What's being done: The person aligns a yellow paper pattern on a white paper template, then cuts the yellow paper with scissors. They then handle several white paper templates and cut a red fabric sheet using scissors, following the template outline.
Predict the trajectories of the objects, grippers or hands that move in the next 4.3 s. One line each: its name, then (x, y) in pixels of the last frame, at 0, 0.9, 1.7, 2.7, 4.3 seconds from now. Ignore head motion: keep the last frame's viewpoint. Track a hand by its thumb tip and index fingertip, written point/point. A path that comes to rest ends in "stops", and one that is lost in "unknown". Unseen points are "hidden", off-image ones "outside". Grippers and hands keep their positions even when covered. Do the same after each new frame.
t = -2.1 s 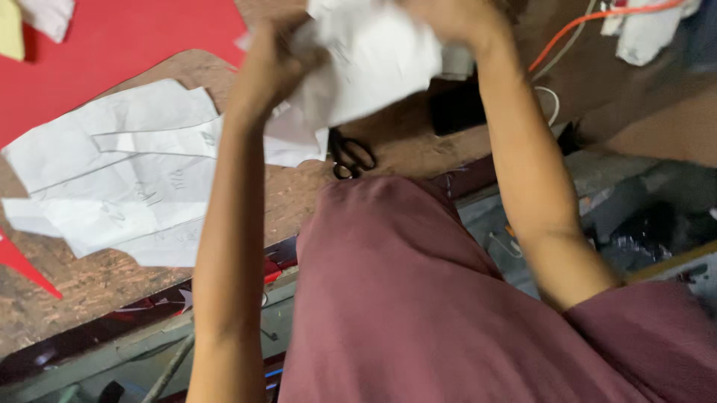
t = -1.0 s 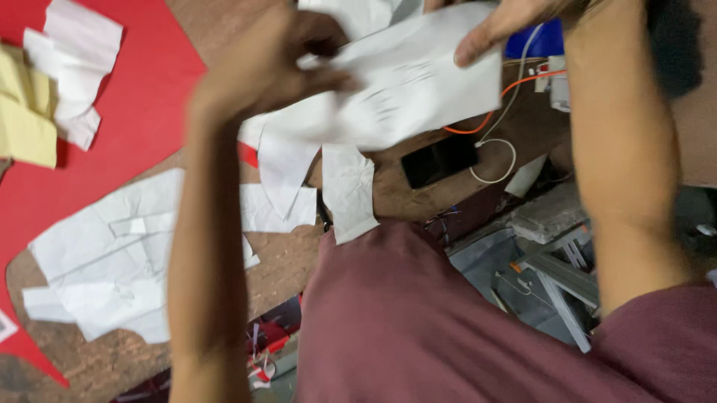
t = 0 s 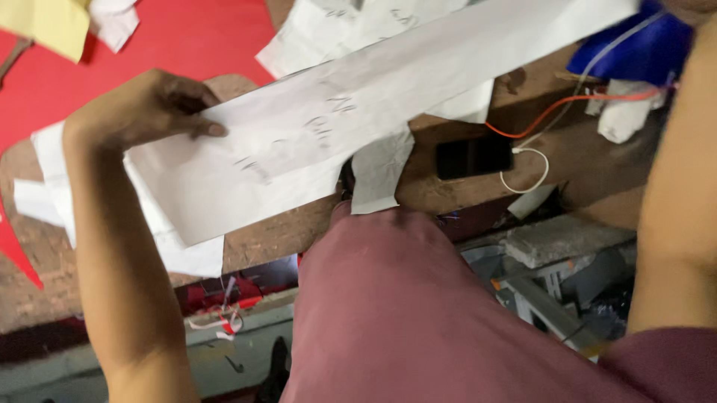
long white paper template: (336, 118) (378, 102) (328, 125) (339, 115) (270, 61)
narrow tapered white paper template: (181, 146) (181, 146) (181, 146) (181, 146) (308, 123)
angular white paper template: (196, 257) (196, 257) (196, 257) (196, 257) (92, 219)
left hand: (215, 132)/(214, 112) (200, 134)/(214, 135) (270, 138)/(285, 146) (297, 159)/(267, 136) (189, 228)/(139, 206)
right hand: (570, 6)/outside outside (401, 116)/(405, 108) (375, 90)/(373, 58) (302, 9)/outside

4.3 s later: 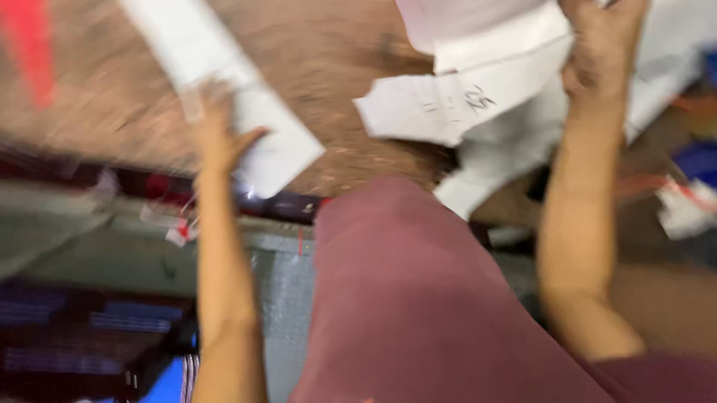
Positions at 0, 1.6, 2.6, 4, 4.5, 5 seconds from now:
pile of white paper templates: (527, 129) (586, 110) (607, 105) (650, 85) (641, 57) (642, 47)
left hand: (263, 131)/(225, 81) (508, 53)/(512, 7) (484, 78)/(510, 37) unknown
right hand: outside (500, 142)/(525, 103) (520, 155)/(537, 128) (582, 82)/(606, 53) (574, 89)/(590, 68) (576, 85)/(588, 75)

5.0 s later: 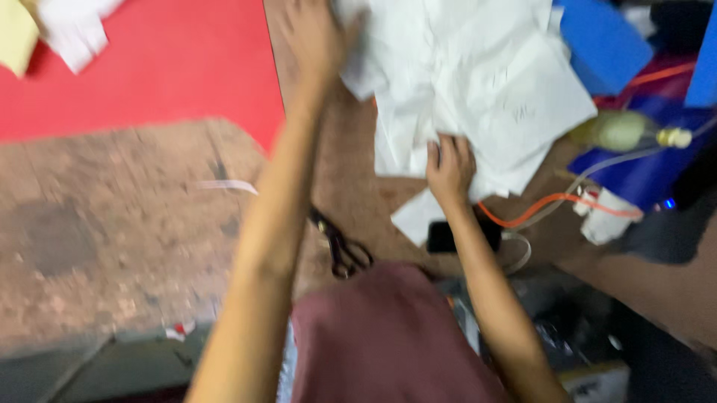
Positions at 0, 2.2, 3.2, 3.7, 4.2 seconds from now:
black scissors: (334, 237) (334, 237) (336, 197) (302, 268) (93, 275)
pile of white paper templates: (470, 90) (454, 75) outside stops
right hand: (428, 138)/(437, 124) (431, 134)/(438, 117) (353, 230)/(360, 210) (317, 288)/(316, 277) (117, 291)/(136, 279)

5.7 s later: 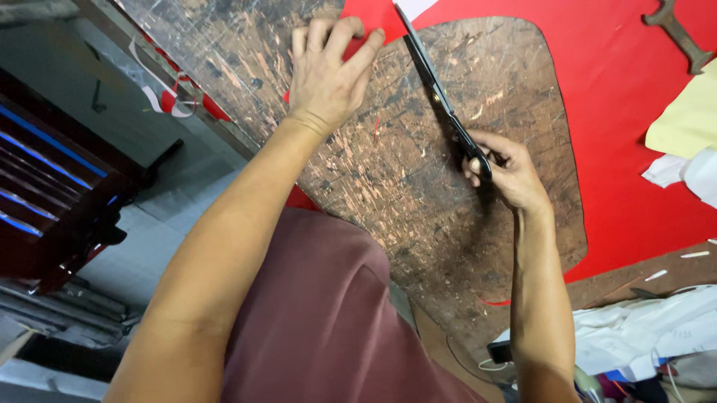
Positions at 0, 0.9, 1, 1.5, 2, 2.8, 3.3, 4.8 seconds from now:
black scissors: (441, 101) (432, 73) (425, 60) (421, 48) (406, 18) outside outside outside
red fabric edge strip: (370, 25) (369, 10) (369, 4) outside outside outside (356, 3) outside
left hand: (365, 63)/(378, 35) (370, 63)/(381, 35) (370, 64)/(381, 35) (365, 65)/(379, 36) (357, 59)/(373, 37) (353, 65)/(367, 46) (347, 80)/(366, 52) (338, 75)/(352, 53)
right hand: (468, 163)/(461, 135) (458, 138)/(453, 109) (454, 133)/(449, 104) (447, 116)/(443, 87) (435, 90)/(432, 62) (412, 46)/(410, 19) (400, 16)/outside outside

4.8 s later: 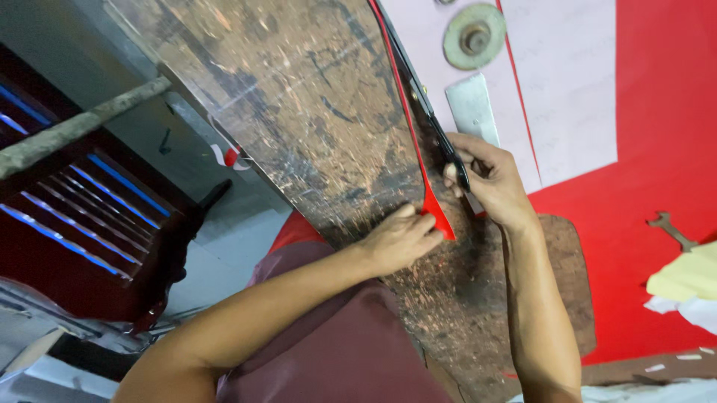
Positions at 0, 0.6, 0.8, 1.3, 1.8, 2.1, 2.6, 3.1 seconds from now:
black scissors: (423, 98) (408, 75) (401, 68) (382, 35) outside outside outside outside
left hand: (424, 245)/(438, 236) (422, 246)/(429, 241) (422, 246)/(428, 240) (418, 246)/(426, 241) (419, 247)/(424, 242) stops
right hand: (449, 164)/(443, 138) (426, 135)/(422, 106) (420, 129)/(416, 100) (411, 99)/(401, 69) (387, 65)/(382, 37) (383, 52)/(374, 25) (370, 29)/(361, 9) outside

